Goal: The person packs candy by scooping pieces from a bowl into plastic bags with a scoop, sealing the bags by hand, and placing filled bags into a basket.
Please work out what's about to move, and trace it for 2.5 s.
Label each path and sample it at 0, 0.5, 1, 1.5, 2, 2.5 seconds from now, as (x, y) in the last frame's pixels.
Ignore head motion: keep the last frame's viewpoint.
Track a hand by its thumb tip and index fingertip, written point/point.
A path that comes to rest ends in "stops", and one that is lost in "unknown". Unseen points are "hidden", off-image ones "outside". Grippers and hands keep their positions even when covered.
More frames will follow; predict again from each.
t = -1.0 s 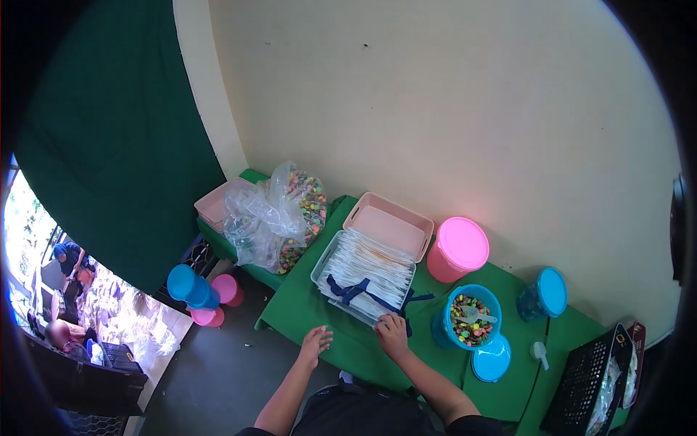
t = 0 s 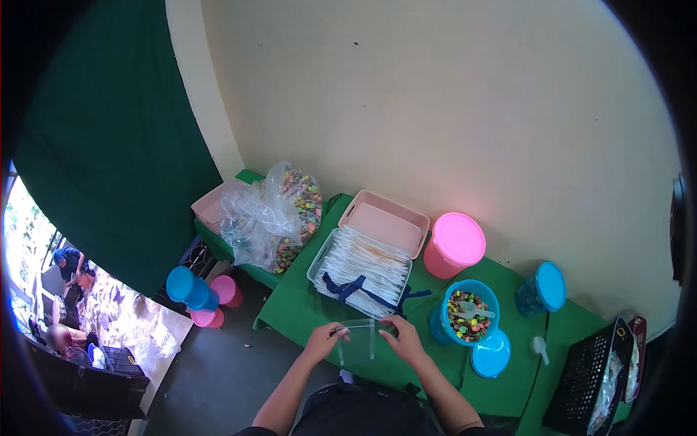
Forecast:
left hand: (343, 330)/(345, 331) (361, 344)/(352, 319) (370, 362)/(368, 325) (374, 356)/(372, 327) (370, 357)/(372, 327) (362, 351)/(380, 334)
right hand: (380, 334)/(381, 324) (377, 340)/(378, 339) (364, 347)/(374, 348) (364, 345)/(379, 348) (372, 338)/(380, 342) (383, 328)/(383, 329)

